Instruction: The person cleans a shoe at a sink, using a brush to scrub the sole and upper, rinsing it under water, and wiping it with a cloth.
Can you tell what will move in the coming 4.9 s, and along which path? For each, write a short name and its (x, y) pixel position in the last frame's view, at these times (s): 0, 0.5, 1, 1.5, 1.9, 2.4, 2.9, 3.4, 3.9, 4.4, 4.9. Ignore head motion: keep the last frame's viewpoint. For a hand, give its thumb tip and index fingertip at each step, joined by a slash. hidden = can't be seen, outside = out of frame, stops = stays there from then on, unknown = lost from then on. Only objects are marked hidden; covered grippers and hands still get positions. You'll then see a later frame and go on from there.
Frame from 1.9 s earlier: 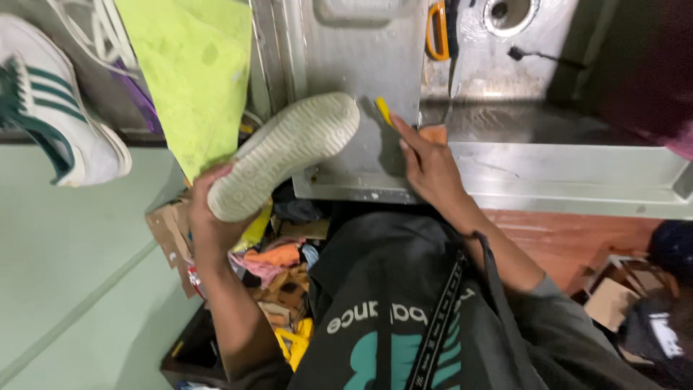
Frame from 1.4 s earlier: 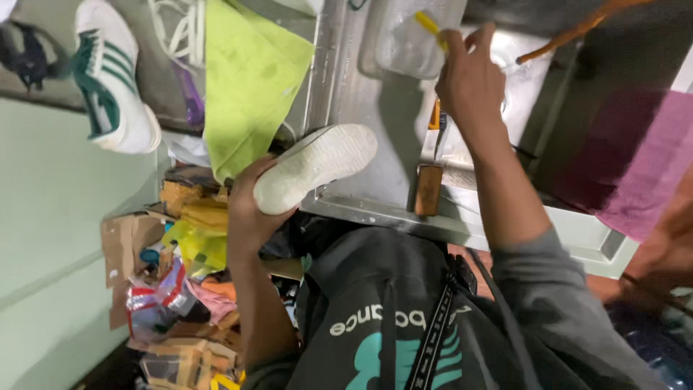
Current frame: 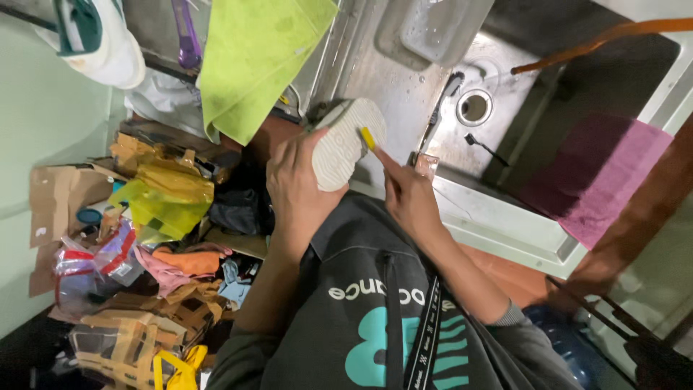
thin yellow brush: (375, 148) (355, 115) (351, 137) (367, 162) (356, 153) (345, 147) (345, 130) (354, 153) (348, 126) (358, 156) (352, 124)
right hand: (391, 177)/(376, 153) (371, 150)/(358, 116) (368, 175)/(357, 139) (388, 191)/(372, 182) (376, 183)/(362, 156) (366, 187)/(350, 152) (363, 171)/(352, 134) (371, 195)/(358, 161) (364, 161)/(353, 123) (375, 194)/(361, 158) (369, 158)/(359, 121)

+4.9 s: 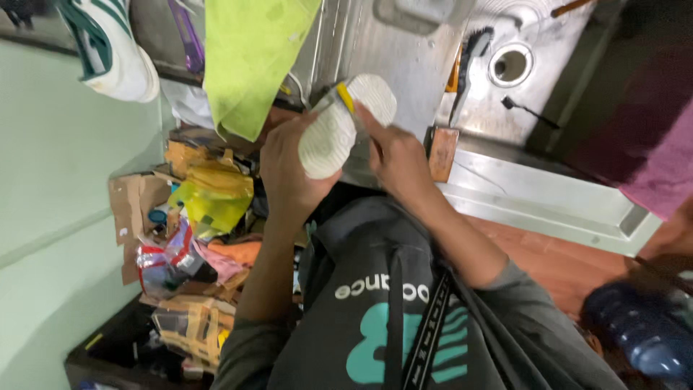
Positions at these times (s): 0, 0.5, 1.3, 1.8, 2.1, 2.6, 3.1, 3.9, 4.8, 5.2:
white sneaker with green stripes: (342, 124) (351, 124) (351, 122) (357, 120) (363, 113) (370, 125) (443, 150) (563, 178) (406, 113) (389, 112)
thin yellow brush: (352, 107) (367, 147) (358, 138) (366, 144) (375, 139) (407, 84) (636, 83) (672, 110) (436, 118) (410, 100)
left hand: (334, 156)/(312, 113) (338, 156)/(322, 111) (337, 158)/(320, 106) (348, 154)/(332, 98) (354, 148)/(341, 92) (362, 159)/(339, 110) (426, 222)/(380, 226) (472, 277)/(402, 275) (397, 199)/(341, 154) (371, 108)/(392, 82)
right hand: (375, 141)/(357, 103) (387, 175)/(371, 146) (382, 172)/(363, 139) (390, 176)/(371, 147) (400, 168)/(380, 138) (428, 115)/(413, 100) (621, 99)/(629, 83) (654, 128)/(630, 141) (392, 149)/(437, 105) (374, 149)/(408, 95)

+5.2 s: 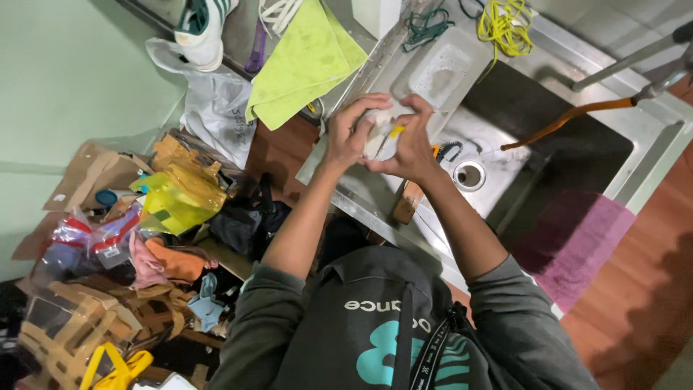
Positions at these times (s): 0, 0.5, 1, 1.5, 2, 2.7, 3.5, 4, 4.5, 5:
white sneaker with green stripes: (381, 130) (381, 122) (380, 122) (369, 120) (361, 117) (361, 120) (355, 127) (363, 126) stops
thin yellow brush: (396, 132) (388, 157) (379, 126) (375, 118) (363, 140) (374, 125) (359, 105) (354, 128) (366, 119) (366, 119)
left hand: (373, 114)/(391, 105) (359, 109)/(368, 106) (345, 109)/(349, 109) (328, 100)/(334, 99) (314, 91)/(319, 92) (315, 100)/(318, 99) (308, 117)/(310, 115) (320, 118)/(320, 117) stops
right hand: (359, 160)/(396, 129) (386, 171)/(381, 159) (382, 147)/(387, 116) (380, 143)/(383, 109) (368, 170)/(366, 137) (373, 153)/(375, 120) (357, 139)/(369, 96) (357, 167)/(358, 129) (371, 151)/(377, 115) (372, 151)/(376, 114)

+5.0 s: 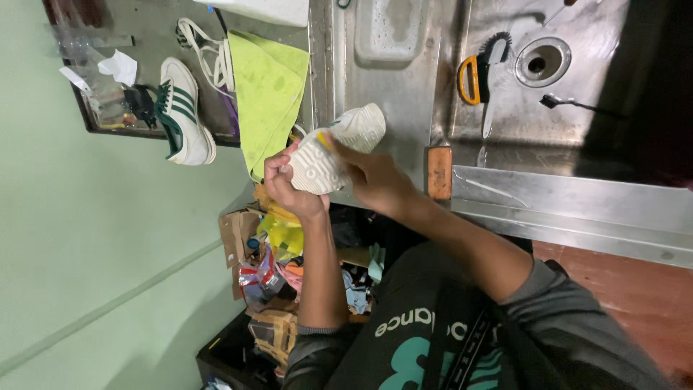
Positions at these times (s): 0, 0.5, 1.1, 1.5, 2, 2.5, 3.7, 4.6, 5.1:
white sneaker with green stripes: (336, 147) (338, 146) (339, 143) (337, 143) (340, 137) (339, 138) (345, 131) stops
thin yellow brush: (327, 143) (328, 156) (318, 148) (323, 159) (315, 139) (332, 164) (331, 148) (331, 124) (344, 153)
left hand: (288, 171)/(288, 168) (291, 171)/(293, 169) (291, 164)/(292, 161) (274, 167)/(296, 154) (264, 179)/(293, 156) (259, 174)/(290, 144) (297, 148)/(310, 128) (283, 142)/(319, 124) (281, 157)/(315, 134)
right hand: (356, 167)/(333, 132) (354, 184)/(328, 151) (347, 179)/(323, 140) (349, 184)/(323, 152) (343, 166)/(318, 131) (358, 193)/(335, 157) (362, 181)/(333, 143) (360, 155)/(334, 116) (370, 187)/(346, 146)

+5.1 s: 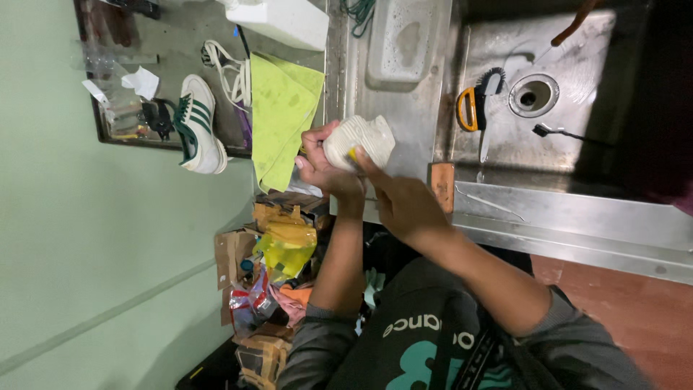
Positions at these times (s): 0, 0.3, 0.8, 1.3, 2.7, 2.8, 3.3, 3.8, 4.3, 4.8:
white sneaker with green stripes: (360, 142) (358, 142) (357, 143) (354, 142) (366, 115) (356, 124) (334, 145) (376, 167) (398, 180) (418, 190)
thin yellow brush: (356, 158) (358, 164) (347, 135) (361, 143) (540, 177) (541, 177) (545, 176) (536, 168) (495, 167) (485, 173)
left hand: (296, 160)/(329, 141) (289, 162)/(323, 142) (288, 162)/(324, 145) (288, 157)/(320, 141) (387, 127)/(361, 95) (380, 123)/(353, 85) (298, 81)/(279, 69) (387, 144)/(365, 120) (427, 181)/(397, 156) (451, 197)/(418, 169)
right hand: (379, 192)/(359, 152) (381, 201)/(361, 162) (366, 167)/(346, 126) (380, 174)/(362, 130) (535, 157)/(528, 139) (535, 153)/(524, 138) (558, 128)/(519, 134) (530, 138)/(545, 162) (446, 174)/(446, 180) (442, 192)/(454, 193)

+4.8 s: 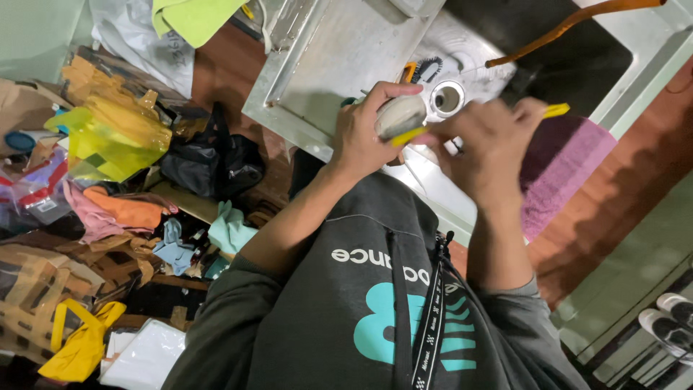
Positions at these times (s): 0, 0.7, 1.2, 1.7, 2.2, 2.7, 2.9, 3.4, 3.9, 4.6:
white sneaker with green stripes: (397, 117) (399, 120) (399, 120) (395, 119) (391, 108) (385, 103) (385, 100) (386, 104) (384, 105) (381, 108)
thin yellow brush: (476, 125) (458, 126) (481, 117) (495, 100) (484, 101) (462, 102) (448, 105) (448, 106) (435, 115) (451, 106)
left hand: (421, 138)/(415, 94) (422, 132)/(413, 96) (430, 137)/(410, 97) (421, 129)/(410, 89) (413, 122)/(404, 78) (400, 129)/(397, 74) (406, 122)/(393, 68) (409, 129)/(401, 73) (406, 131)/(397, 80) (397, 133)/(395, 88)
right hand: (426, 128)/(435, 133) (399, 144)/(420, 143) (415, 128)/(423, 133) (425, 110)/(441, 107) (421, 108)/(429, 108) (431, 111)/(412, 120) (398, 118)/(406, 116) (391, 122)/(405, 121) (398, 120)/(395, 137) (412, 111)/(401, 129)

